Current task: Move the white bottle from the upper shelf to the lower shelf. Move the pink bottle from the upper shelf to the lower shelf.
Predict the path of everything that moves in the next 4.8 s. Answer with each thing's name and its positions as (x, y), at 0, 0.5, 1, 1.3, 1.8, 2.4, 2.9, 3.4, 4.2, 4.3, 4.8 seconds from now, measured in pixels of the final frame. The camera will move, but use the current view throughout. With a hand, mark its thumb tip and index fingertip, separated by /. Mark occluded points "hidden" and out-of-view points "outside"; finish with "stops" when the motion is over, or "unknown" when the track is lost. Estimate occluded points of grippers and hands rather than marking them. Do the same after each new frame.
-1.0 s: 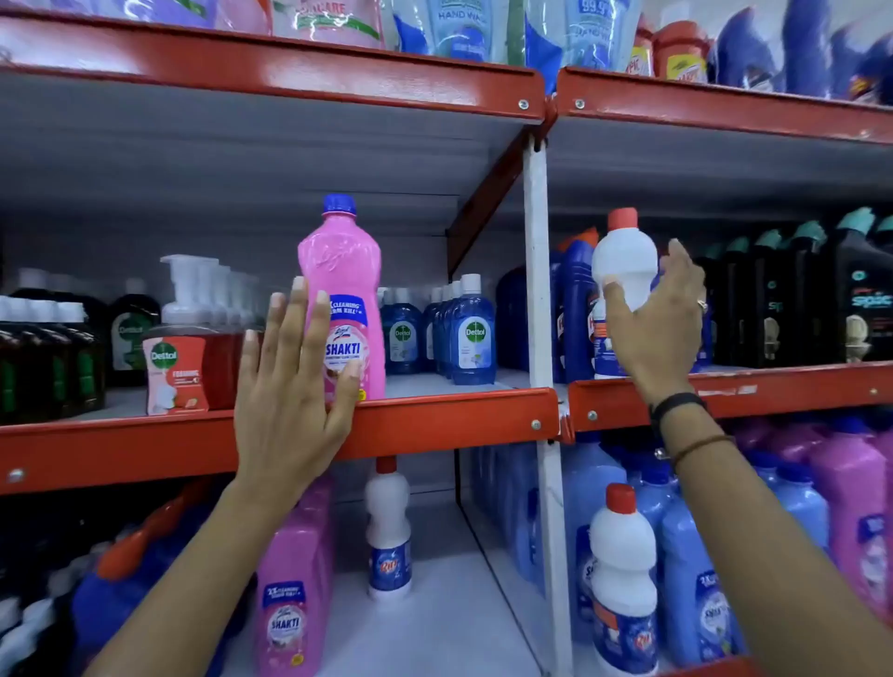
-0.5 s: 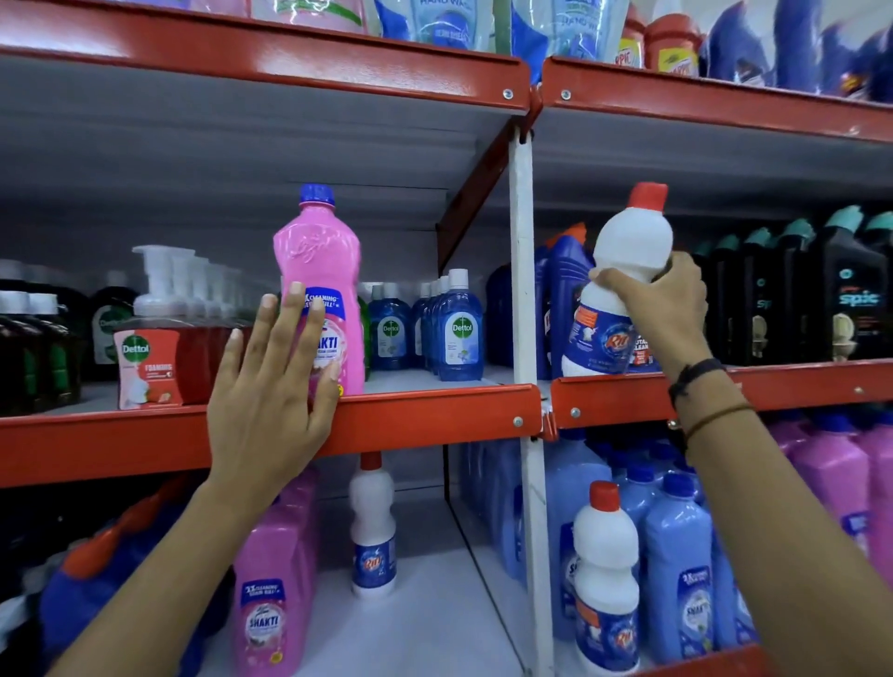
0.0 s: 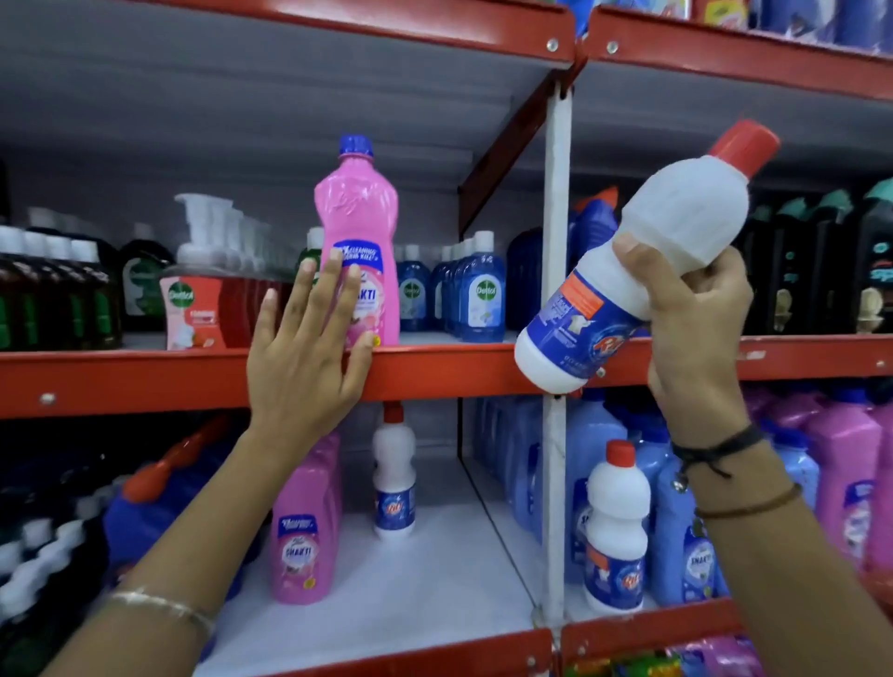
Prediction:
white bottle with red cap: (643, 260) (441, 488) (398, 505) (394, 499) (392, 497) (385, 487) stops
white bottle with red cap: (615, 529) (615, 529) (615, 529) (615, 529) (615, 529) (615, 529) (616, 524) (508, 514) (391, 544) stops
left hand: (363, 330)/(346, 267) (364, 333)/(347, 267) (364, 334)/(345, 269) (364, 334)/(345, 269) (363, 333)/(344, 270) (361, 334)/(346, 269) (362, 334)/(345, 269) (363, 332)/(346, 269) (364, 333)/(345, 270) (364, 334)/(346, 272) (327, 334)/(305, 268)
right hand: (624, 240)/(667, 227) (412, 489)/(467, 454) (373, 500)/(416, 478) (366, 494)/(410, 478) (362, 494)/(410, 480) (596, 497)/(656, 477) (592, 513)/(649, 488) (478, 512)/(536, 470) (358, 538)/(418, 501) (359, 537)/(420, 502) (402, 458)/(453, 433)

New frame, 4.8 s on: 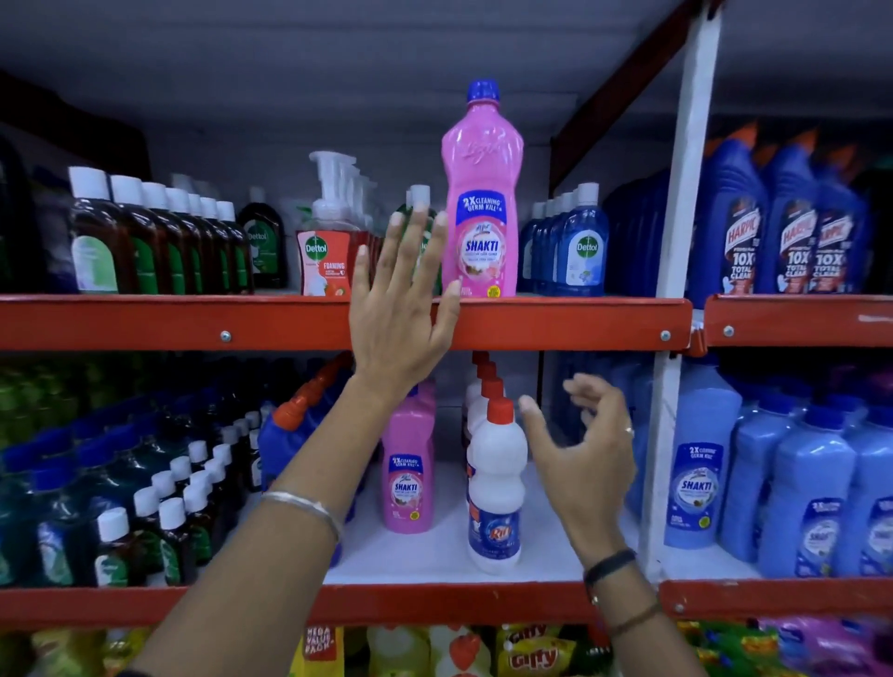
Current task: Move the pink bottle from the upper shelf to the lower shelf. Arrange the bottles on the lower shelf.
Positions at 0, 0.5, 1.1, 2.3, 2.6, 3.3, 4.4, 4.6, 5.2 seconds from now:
pink Shakti bottle with blue cap: (481, 191) (481, 191) (595, 208) (401, 481) stops
left hand: (454, 282)/(434, 218) (346, 290)/(329, 228) (344, 287)/(327, 226) (347, 291)/(327, 228) (345, 292)/(326, 229) (474, 473)/(469, 445) (457, 485)/(472, 460) (423, 533)/(439, 500) (351, 493)/(376, 464)
right hand: (524, 401)/(571, 381) (431, 221)/(516, 195) (515, 232)/(601, 220) (362, 498)/(431, 472) (357, 504)/(429, 478) (551, 489)/(529, 480) (580, 494)/(531, 491) (523, 536)/(497, 506) (456, 493)/(427, 484)

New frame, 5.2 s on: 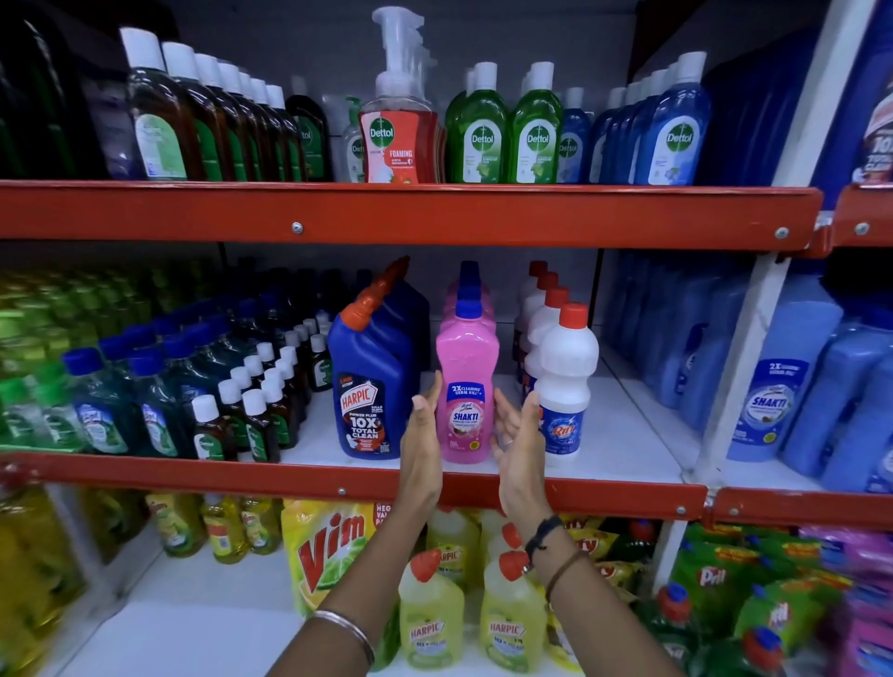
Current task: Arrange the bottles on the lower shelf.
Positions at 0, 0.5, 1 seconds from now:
left hand: (422, 391)/(441, 368) (423, 393)/(441, 365) (299, 393)/(318, 367)
right hand: (522, 397)/(489, 390) (526, 395)/(491, 387) (427, 405)/(412, 392)

